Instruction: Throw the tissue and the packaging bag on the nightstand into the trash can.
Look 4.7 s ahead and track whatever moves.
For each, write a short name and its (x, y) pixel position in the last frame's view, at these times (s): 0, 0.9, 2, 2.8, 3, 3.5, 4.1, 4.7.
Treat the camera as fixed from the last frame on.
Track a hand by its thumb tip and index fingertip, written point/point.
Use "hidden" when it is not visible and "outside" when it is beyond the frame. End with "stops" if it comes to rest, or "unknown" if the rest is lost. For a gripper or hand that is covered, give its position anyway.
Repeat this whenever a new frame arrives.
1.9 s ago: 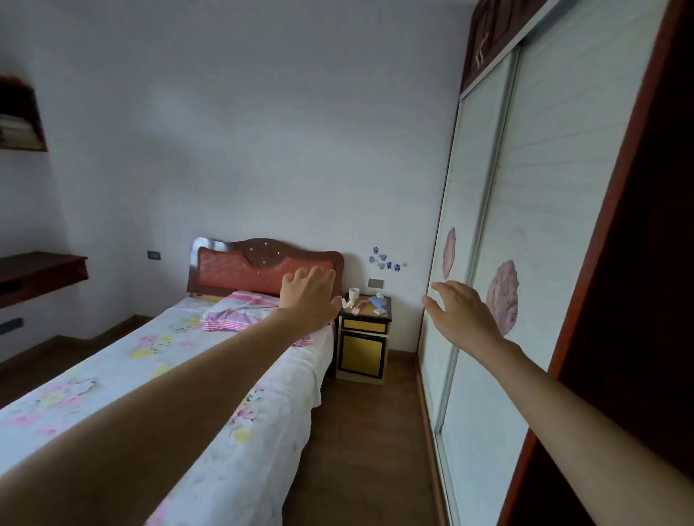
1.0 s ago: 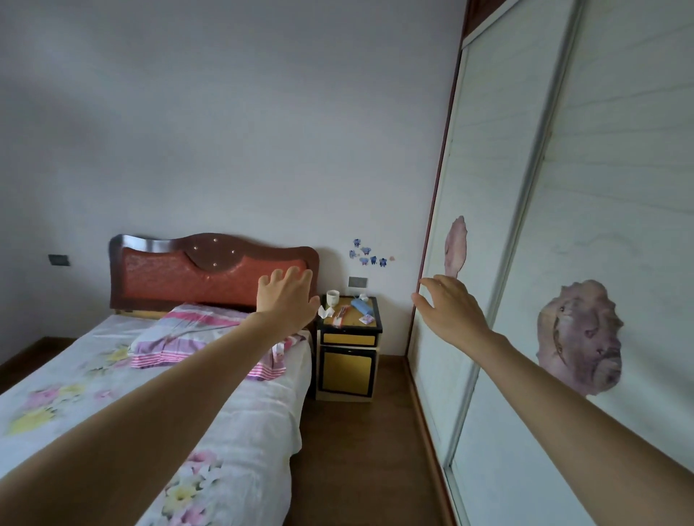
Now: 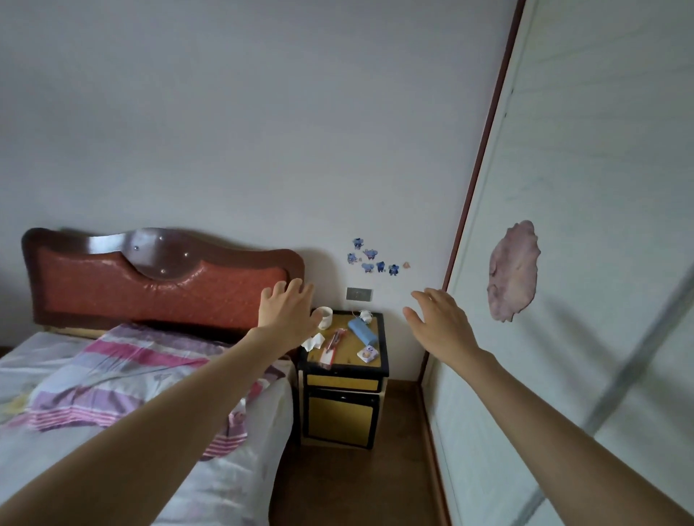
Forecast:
crumpled white tissue: (313, 342) (313, 342) (313, 342) (312, 334) (309, 332) (297, 309) (280, 347) outside
long red packaging bag: (332, 347) (332, 347) (332, 347) (332, 352) (335, 351) (333, 318) (311, 320) (233, 478)
left hand: (322, 306)/(311, 283) (321, 289)/(315, 277) (319, 345)/(314, 336) (310, 336)/(308, 330) (305, 334)/(304, 328) (295, 312)/(292, 304) (286, 351)/(273, 345) outside
right hand: (408, 305)/(413, 291) (371, 284)/(374, 281) (340, 334)/(345, 332) (328, 335)/(337, 337) (331, 336)/(332, 338) (326, 307)/(329, 305) (305, 310)/(303, 307) (224, 483)/(209, 478)

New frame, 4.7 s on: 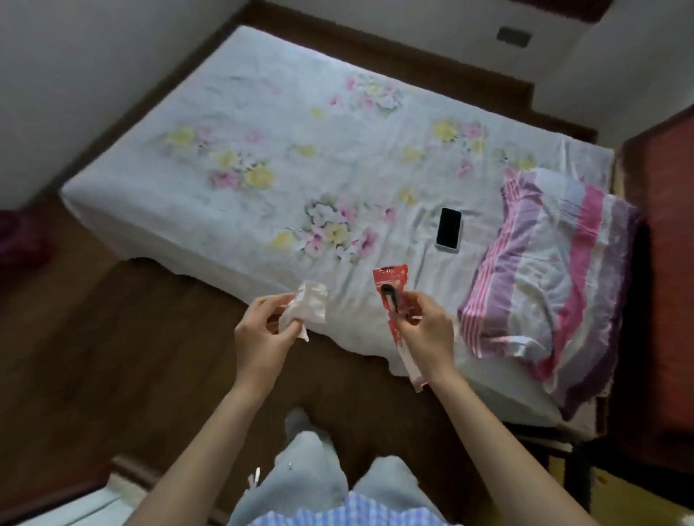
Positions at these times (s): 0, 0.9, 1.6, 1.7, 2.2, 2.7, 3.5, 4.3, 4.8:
crumpled white tissue: (307, 306) (26, 285) outside outside outside outside (15, 242) stops
long red packaging bag: (399, 325) (92, 201) outside outside outside outside outside outside outside
left hand: (301, 321)/(298, 296) outside outside outside outside outside outside outside outside
right hand: (387, 311)/(395, 297) (69, 193)/(66, 188) outside outside outside outside outside outside outside

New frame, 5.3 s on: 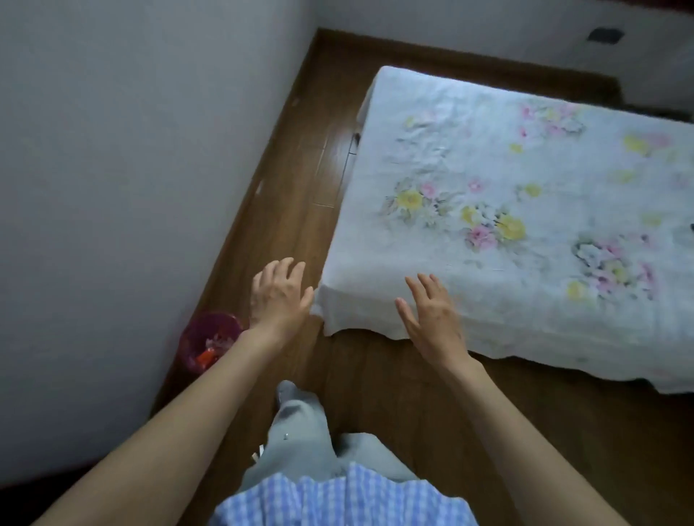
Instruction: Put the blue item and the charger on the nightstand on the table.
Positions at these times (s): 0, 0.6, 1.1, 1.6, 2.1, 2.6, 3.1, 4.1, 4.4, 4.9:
left hand: (308, 287)/(299, 263) (605, 295)/(610, 266) outside outside outside outside outside outside outside outside
right hand: (398, 299)/(409, 276) outside outside outside outside outside outside outside outside outside

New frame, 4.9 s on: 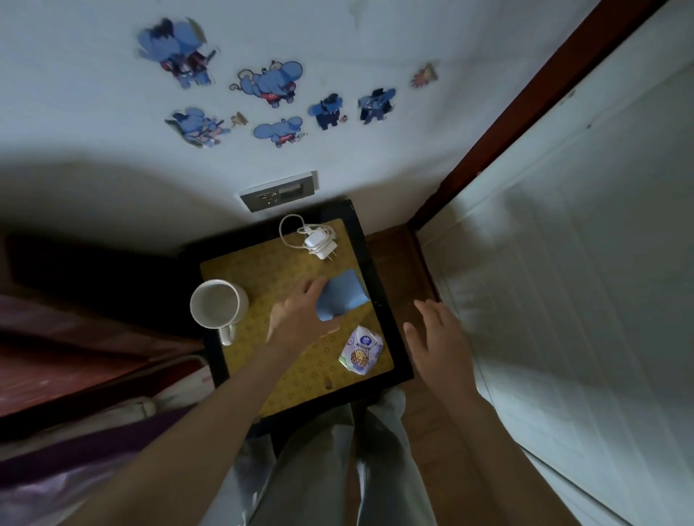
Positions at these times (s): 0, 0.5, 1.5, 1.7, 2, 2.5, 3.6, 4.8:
blue rectangular case: (338, 296) (294, 325) (242, 374) (205, 455) outside outside outside hidden
white charger with cable: (319, 241) (319, 241) (304, 266) (280, 325) (224, 511) outside hidden hidden
left hand: (340, 319)/(325, 280) (303, 356)/(273, 322) (263, 390)/(212, 378) (235, 468)/(173, 471) outside outside outside unknown
right hand: (408, 321)/(417, 301) (329, 277)/(337, 251) (303, 283)/(300, 255) (284, 348)/(272, 312) outside/(207, 499) outside unknown

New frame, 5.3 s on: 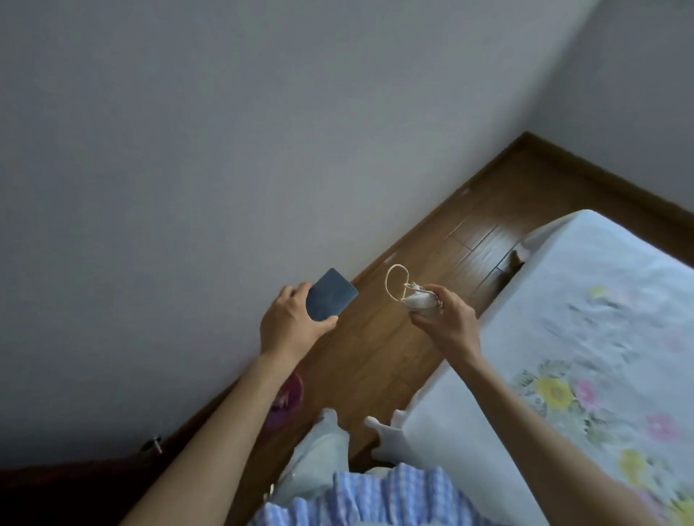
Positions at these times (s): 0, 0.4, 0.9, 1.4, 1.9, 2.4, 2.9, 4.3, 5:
blue rectangular case: (330, 295) (373, 212) (467, 139) (528, 102) (596, 63) (674, 53) outside outside outside
white charger with cable: (422, 300) (459, 244) (532, 176) (587, 122) (648, 94) outside outside outside outside
left hand: (335, 315)/(310, 285) (375, 227)/(363, 202) (468, 151)/(460, 129) (528, 110)/(523, 93) (594, 68)/(592, 55) (670, 56)/(669, 44) outside outside outside
right hand: (410, 317)/(421, 289) (442, 253)/(461, 234) (516, 177)/(536, 166) (573, 121)/(593, 113) (633, 92)/(656, 85) outside outside outside outside

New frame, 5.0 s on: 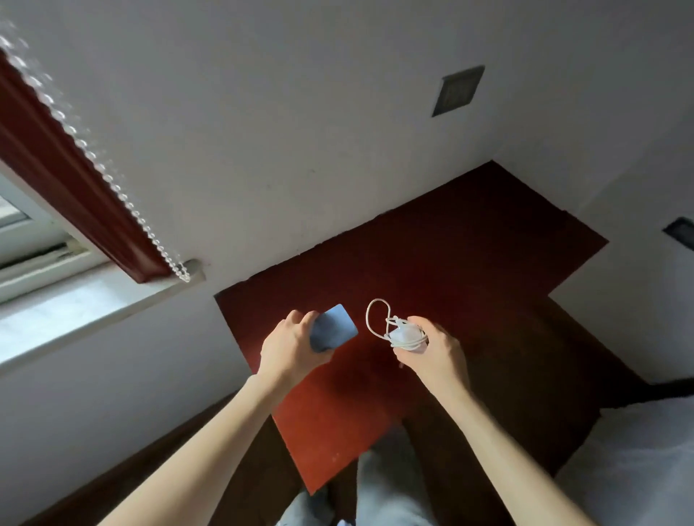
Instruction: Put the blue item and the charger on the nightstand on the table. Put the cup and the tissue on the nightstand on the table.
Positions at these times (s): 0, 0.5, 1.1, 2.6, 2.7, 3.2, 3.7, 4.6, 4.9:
blue rectangular case: (331, 329) (330, 282) (327, 286) (325, 294) (325, 294) (325, 294) (325, 294) hidden hidden
white charger with cable: (407, 336) (406, 270) (396, 264) (369, 266) (369, 266) (369, 266) (369, 266) hidden hidden
left hand: (333, 350)/(318, 313) (345, 292)/(325, 268) (340, 298)/(322, 272) (313, 307)/(294, 287) (313, 300)/(294, 280) (341, 319)/(317, 305) outside unknown
right hand: (396, 352)/(407, 323) (403, 281)/(404, 260) (395, 274)/(395, 256) (369, 283)/(378, 247) (371, 273)/(380, 245) (405, 258)/(398, 242) (369, 413)/(339, 383) outside unknown

